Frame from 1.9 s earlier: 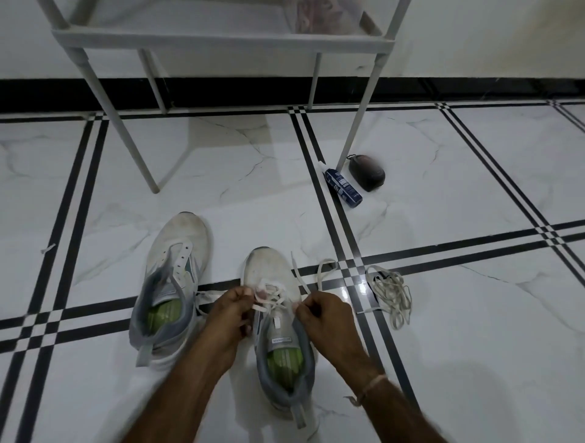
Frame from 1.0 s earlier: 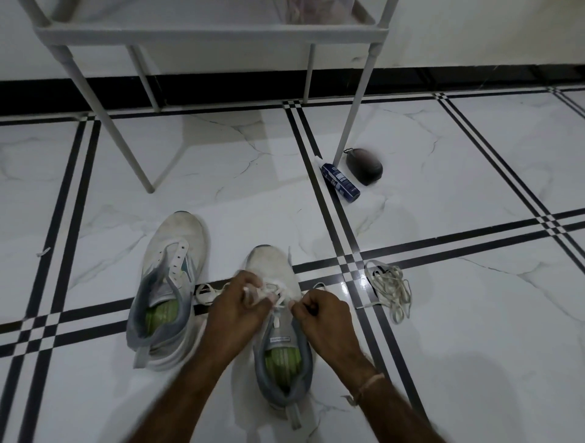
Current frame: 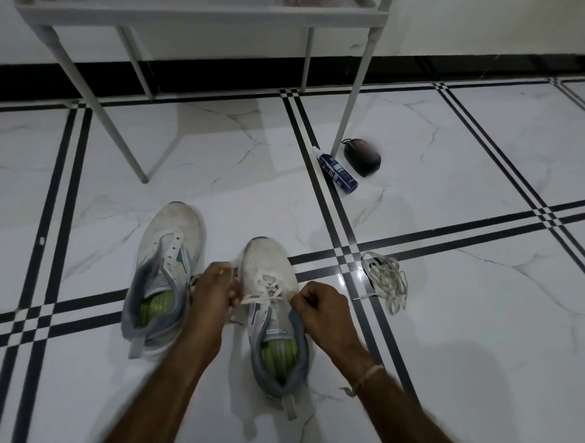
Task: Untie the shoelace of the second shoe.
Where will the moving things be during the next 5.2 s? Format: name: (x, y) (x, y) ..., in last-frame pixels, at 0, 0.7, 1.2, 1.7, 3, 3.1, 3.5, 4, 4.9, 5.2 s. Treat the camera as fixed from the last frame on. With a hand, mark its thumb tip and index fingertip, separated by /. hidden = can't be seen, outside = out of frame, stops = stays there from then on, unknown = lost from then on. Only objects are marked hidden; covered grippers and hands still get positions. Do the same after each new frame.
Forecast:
old off-white shoelace: (263, 289) (263, 286) (261, 290) (262, 290) (268, 286) (271, 286) (272, 280) (274, 285) (268, 287) (278, 288)
left hand: (235, 266)/(237, 278) (260, 294)/(242, 279) (255, 310)/(254, 297) (253, 309)/(256, 309) (250, 308)/(253, 310) (250, 310)/(255, 310) (269, 294)/(258, 270) (261, 283)/(248, 261) (254, 280)/(252, 282) (283, 299)/(272, 302)
right hand: (290, 291)/(302, 308) (288, 298)/(279, 289) (273, 293)/(274, 296) (271, 299)/(274, 308) (299, 273)/(291, 285) (315, 268)/(305, 281) (292, 283)/(308, 269) (284, 298)/(288, 304) (291, 298)/(300, 311) (292, 298)/(300, 312)

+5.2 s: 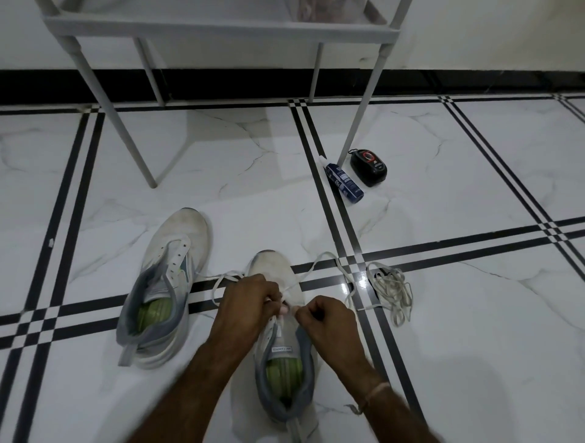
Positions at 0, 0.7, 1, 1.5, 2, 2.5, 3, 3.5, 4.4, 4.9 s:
old off-white shoelace: (283, 297) (274, 301) (275, 301) (271, 296) (265, 301) (249, 301) (252, 297) (254, 299) (262, 301) (279, 295)
left hand: (289, 308)/(277, 311) (264, 282)/(262, 294) (287, 311)/(279, 304) (269, 286)/(260, 290) (254, 276)/(254, 285) (239, 278)/(229, 280) (274, 326)/(262, 315) (253, 321)/(256, 320) stops
right hand: (297, 307)/(305, 322) (295, 309)/(308, 325) (298, 307)/(308, 321) (296, 309)/(309, 324) (297, 309)/(310, 325) (296, 312)/(302, 315) (271, 309)/(275, 308) (268, 312)/(274, 318) (277, 287)/(276, 302) (306, 273)/(303, 280)

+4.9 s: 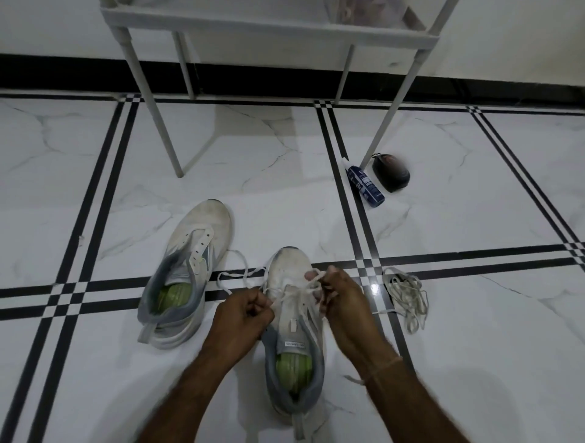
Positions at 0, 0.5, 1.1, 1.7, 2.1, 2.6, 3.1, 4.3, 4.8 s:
old off-white shoelace: (297, 290) (308, 289) (295, 295) (300, 286) (298, 286) (319, 272) (302, 290) (301, 301) (338, 275)
left hand: (266, 315)/(269, 314) (276, 316)/(275, 316) (279, 308)/(282, 306) (273, 311)/(275, 314) (274, 311)/(275, 313) (271, 310)/(271, 315) (277, 310)/(275, 316) stops
right hand: (325, 271)/(322, 277) (309, 278)/(304, 292) (295, 301)/(298, 295) (315, 269)/(308, 282) (301, 277)/(302, 284) (324, 264)/(319, 275) (289, 287)/(295, 290) (285, 304)/(291, 305) (334, 261)/(334, 269)

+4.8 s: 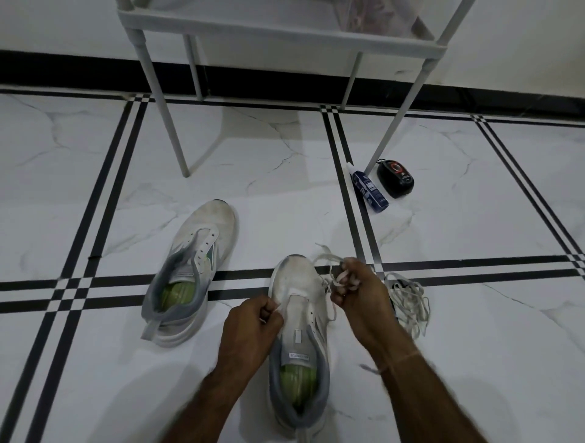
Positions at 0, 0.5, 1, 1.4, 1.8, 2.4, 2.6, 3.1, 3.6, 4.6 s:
white and grey sneaker: (298, 343) (302, 342) (295, 337) (291, 336) (286, 338) (287, 337) (286, 337) (288, 337) (289, 338) (283, 303)
old off-white shoelace: (341, 279) (320, 281) (321, 283) (313, 279) (320, 267) (312, 279) (326, 268) (316, 280) (331, 268) (365, 266)
left hand: (279, 313)/(278, 316) (310, 323)/(299, 327) (296, 318)/(287, 318) (295, 319)/(286, 320) (292, 318)/(283, 321) (293, 318)/(283, 319) (293, 317)/(284, 319) (293, 318)/(284, 318) (294, 318)/(285, 318) (341, 231)/(364, 267)
right hand: (338, 265)/(338, 273) (310, 292)/(308, 282) (306, 289)/(318, 290) (306, 275)/(312, 280) (315, 264)/(318, 273) (304, 279)/(302, 285) (331, 269)/(325, 276) (299, 282)/(302, 287) (323, 260)/(315, 276) (352, 247)/(344, 260)

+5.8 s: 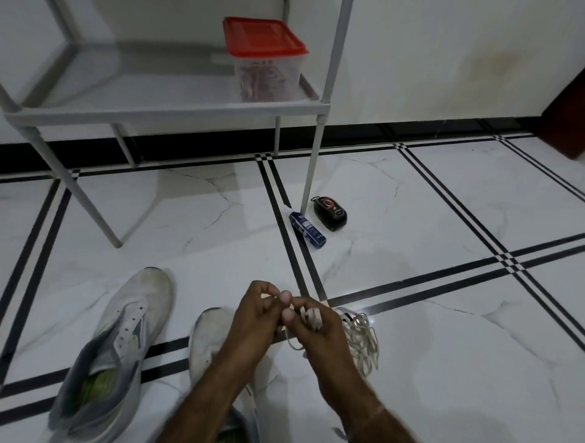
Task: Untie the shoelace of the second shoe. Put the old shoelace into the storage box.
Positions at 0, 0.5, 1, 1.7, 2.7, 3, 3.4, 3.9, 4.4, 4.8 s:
white and grey sneaker: (215, 361) (215, 361) (215, 361) (193, 329) (150, 333) stops
white and grey sneaker: (114, 356) (114, 356) (114, 356) (108, 329) (78, 370) stops
old off-white shoelace: (308, 320) (358, 314) (349, 327) stops
clear plastic storage box: (268, 73) (268, 73) (268, 73) (268, 73) (268, 73) (266, 83) (267, 100) (250, 161) (257, 323) (253, 317)
red plastic lid: (263, 37) (263, 37) (263, 37) (263, 37) (263, 37) (263, 33) (261, 54) (247, 134) (254, 311) (251, 307)
left hand: (289, 288)/(282, 295) (349, 330)/(353, 322) (305, 325)/(298, 309) (151, 311)/(140, 312) (192, 143)/(173, 134) outside (243, 37)/(235, 43) (210, 144)/(161, 86) (241, 347)/(214, 311) (219, 330)/(227, 315)
right hand: (286, 308)/(278, 306) (340, 305)/(353, 307) (301, 341)/(310, 315) (190, 339)/(206, 321) (201, 156)/(219, 132) outside (275, 38)/(284, 46) (265, 147)/(277, 120) (272, 339)/(280, 311) (224, 365)/(255, 309)

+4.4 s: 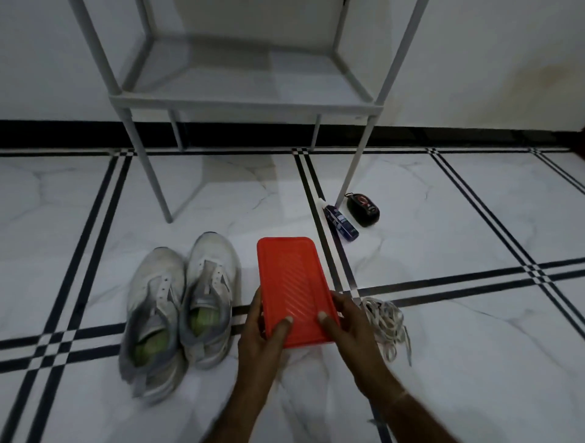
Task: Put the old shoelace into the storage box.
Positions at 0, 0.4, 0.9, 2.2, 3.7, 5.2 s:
old off-white shoelace: (384, 320) (384, 320) (384, 320) (384, 320) (384, 320) (394, 303)
old off-white shoelace: (388, 331) (388, 331) (388, 331) (388, 331) (388, 331) (388, 313)
clear plastic storage box: (295, 301) (291, 297) (292, 298) (275, 290) (283, 287) (283, 287)
red plastic lid: (294, 290) (290, 287) (292, 287) (331, 297) (335, 280) (335, 280)
bundle of white shoelaces: hidden hidden hidden (270, 301) (331, 326) (339, 401)
left hand: (291, 317)/(266, 284) (268, 301)/(275, 289) (262, 299)/(274, 290) (249, 320)/(242, 297) (274, 311)/(258, 296) (393, 292)/(386, 284)
right hand: (319, 313)/(324, 290) (274, 331)/(298, 287) (265, 337)/(297, 295) (352, 323)/(350, 325) (319, 314)/(310, 312) (390, 309)/(389, 313)

